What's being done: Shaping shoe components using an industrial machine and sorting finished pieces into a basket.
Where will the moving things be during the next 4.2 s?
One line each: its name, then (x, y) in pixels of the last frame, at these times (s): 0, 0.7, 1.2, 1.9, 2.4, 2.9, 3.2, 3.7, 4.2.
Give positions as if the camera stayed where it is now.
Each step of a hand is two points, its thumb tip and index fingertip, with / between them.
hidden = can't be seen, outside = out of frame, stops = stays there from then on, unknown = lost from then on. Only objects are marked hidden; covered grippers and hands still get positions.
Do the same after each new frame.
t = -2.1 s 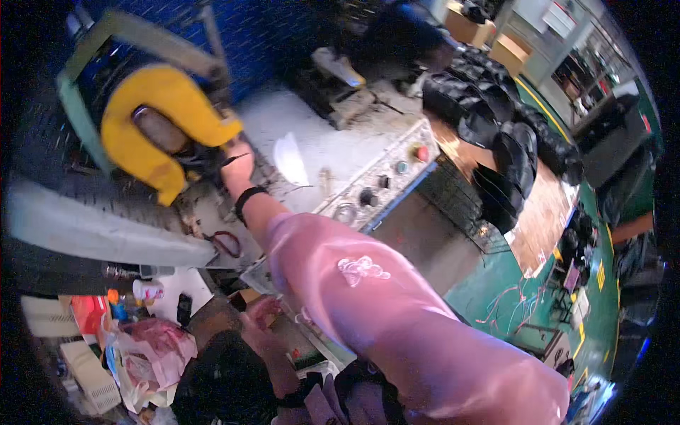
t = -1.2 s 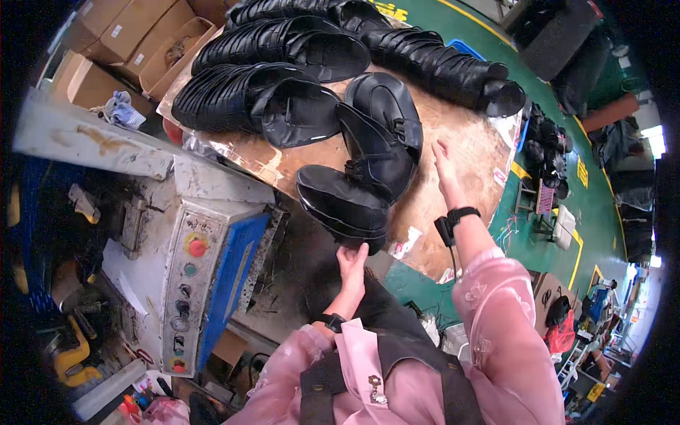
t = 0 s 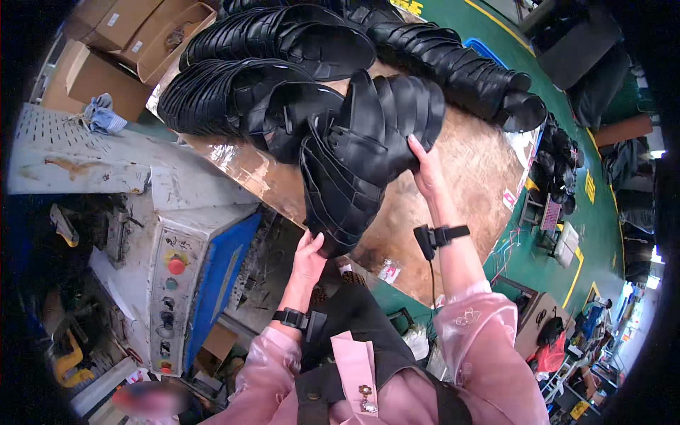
short stack of black shoe uppers: (361, 154) (416, 183) (419, 146) (425, 145) stops
black shoe upper: (44, 283) (44, 283) (44, 283) (44, 283) (44, 283) (44, 283) (44, 283) (42, 300) (174, 383)
black shoe upper: (292, 117) (292, 117) (292, 117) (290, 127) (306, 113) (295, 91) (293, 114) (283, 120) (283, 120)
left hand: (323, 236)/(326, 219) (356, 189)/(363, 189) (352, 145)/(339, 136) (247, 132)/(242, 123) (287, 143)/(261, 125) (277, 263)/(279, 254) (162, 320)/(157, 310) (69, 315)/(51, 311) (157, 362)/(143, 366)
right hand: (414, 137)/(412, 126) (452, 180)/(460, 165) (465, 131)/(469, 127) (475, 198)/(490, 186) (267, 102)/(282, 92) (245, 100)/(249, 94) (266, 96)/(268, 95) (210, 166)/(213, 149) (191, 393)/(180, 374)

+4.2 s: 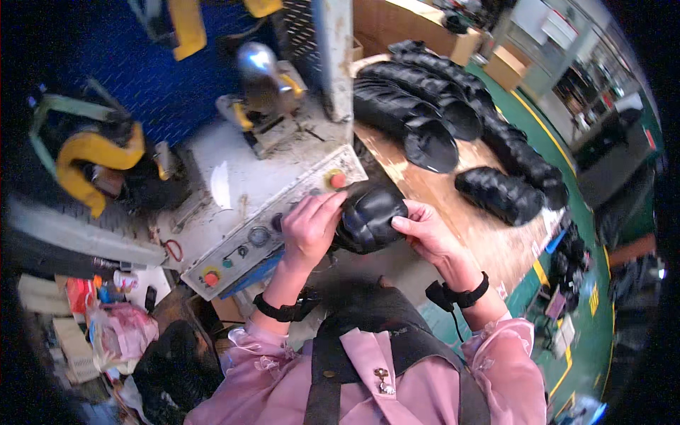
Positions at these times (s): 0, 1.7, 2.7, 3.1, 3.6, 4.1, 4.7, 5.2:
black shoe upper: hidden hidden outside (169, 417) (194, 336) (249, 286) (296, 157) (275, 114)
left hand: (336, 208)/(345, 193) (376, 303)/(373, 298) outside (160, 409)/(158, 404) (203, 361)/(204, 343) (255, 315)/(250, 306) (274, 144)/(273, 142) (230, 67)/(235, 68)
right hand: (395, 223)/(382, 213) (482, 214)/(476, 208) (326, 220)/(325, 217) (170, 379)/(145, 367) (213, 357)/(209, 347) (266, 308)/(261, 297) (324, 121)/(316, 118) (271, 49)/(267, 55)

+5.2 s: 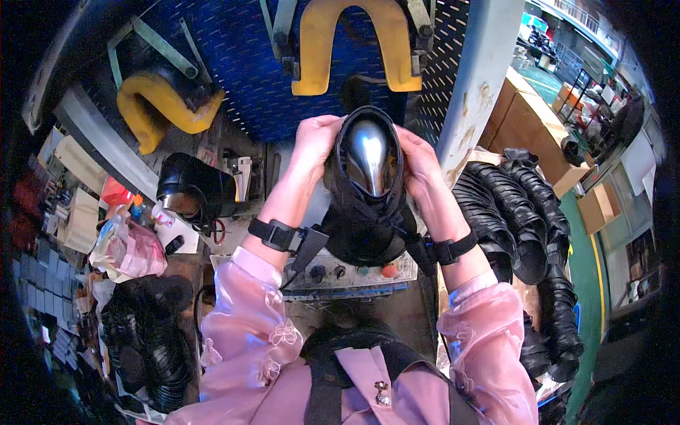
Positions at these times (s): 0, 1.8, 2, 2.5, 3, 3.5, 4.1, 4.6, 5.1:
black shoe upper: (197, 186) (197, 186) (197, 186) (197, 186) (197, 186) (197, 186) (233, 288) (386, 379) (517, 422)
black shoe upper: (367, 191) (398, 164) (408, 168) (423, 167) (419, 131) (404, 141) (368, 149) stops
left hand: (347, 119)/(352, 121) (309, 231)/(332, 232) (319, 246)/(340, 257) (319, 259)/(340, 269) (303, 261)/(326, 273) (174, 236)/(180, 231) (208, 277)/(205, 262) (368, 355)/(385, 355) (417, 390)/(425, 386)
right hand: (394, 124)/(388, 126) (403, 186)/(398, 181) (422, 215)/(416, 209) (414, 186)/(410, 180) (419, 164)/(424, 158) (395, 164)/(395, 158) (300, 276)/(284, 265) (408, 391)/(404, 388) (512, 414)/(508, 421)

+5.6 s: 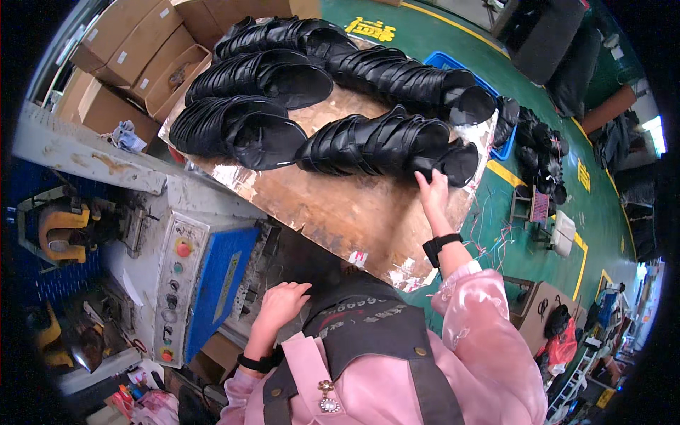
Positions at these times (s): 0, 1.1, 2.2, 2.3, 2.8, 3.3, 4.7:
black shoe upper: hidden outside (194, 409) (190, 399) (149, 364) (101, 347) (102, 325)
left hand: (307, 299)/(307, 287) (263, 395)/(260, 391) outside/(189, 421) (189, 415)/(184, 408) (157, 381)/(151, 375) (71, 342)/(72, 337) (85, 369)/(83, 354)
right hand: (417, 176)/(430, 171) (306, 160)/(299, 154) outside/(202, 419) (196, 419)/(195, 411) (156, 374)/(150, 361) (67, 325)/(71, 328) (133, 291)/(142, 294)

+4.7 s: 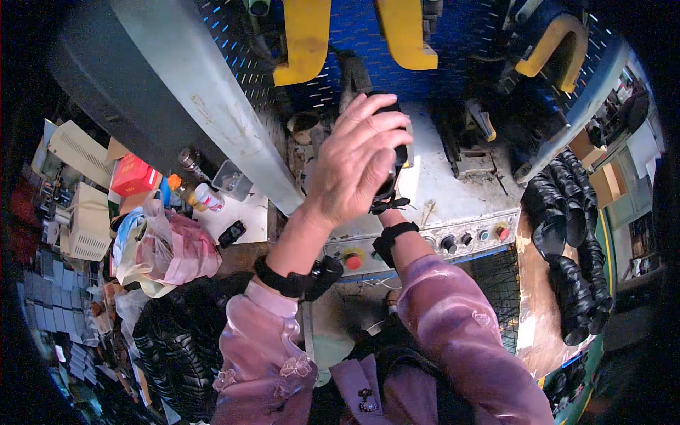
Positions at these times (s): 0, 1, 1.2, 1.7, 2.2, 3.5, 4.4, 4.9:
black shoe upper: (526, 112) (526, 112) (526, 112) (526, 112) (526, 112) (605, 329) (595, 330) (606, 313)
black shoe upper: (385, 154) (390, 123) (378, 111) (388, 121) (342, 127) stops
left hand: (400, 154)/(406, 141) (294, 209)/(339, 200) (296, 219)/(339, 215) (311, 230)/(345, 231) (375, 245)/(386, 242) (544, 311)/(551, 308) (552, 264)/(545, 251) (574, 257)/(574, 242)
right hand: (377, 169)/(373, 181) (383, 179)/(385, 174) (374, 172)/(377, 167) (368, 158)/(388, 153) (345, 153)/(342, 158) (571, 346)/(568, 350) (570, 318)/(565, 320) (581, 305)/(577, 303)

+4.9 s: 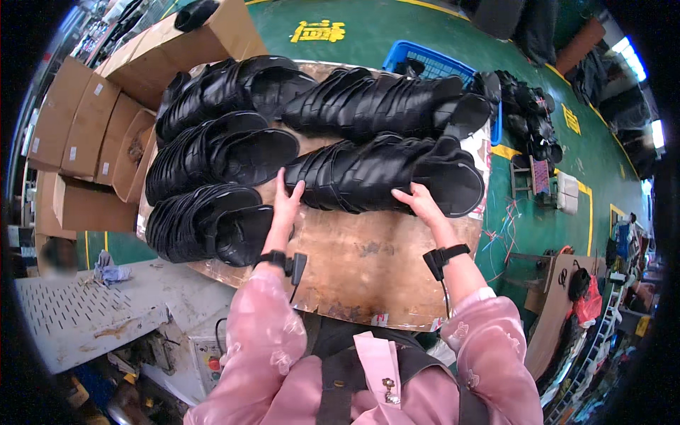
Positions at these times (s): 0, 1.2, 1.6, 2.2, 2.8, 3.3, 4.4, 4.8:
short stack of black shoe uppers: (372, 175) (364, 139) (364, 139) (364, 139) (364, 139) (364, 139) hidden hidden
left hand: (305, 184)/(287, 166) (295, 387)/(295, 382) (302, 411)/(300, 406) (295, 423)/(292, 420) (436, 362)/(434, 358) (443, 388)/(442, 385) (544, 352)/(547, 341) (553, 342)/(558, 328)
right hand: (399, 193)/(397, 186) (335, 85)/(336, 67) (332, 281)/(324, 272) (293, 375)/(296, 372) (320, 412)/(321, 409) outside (512, 416)/(508, 415) (534, 396)/(531, 395)

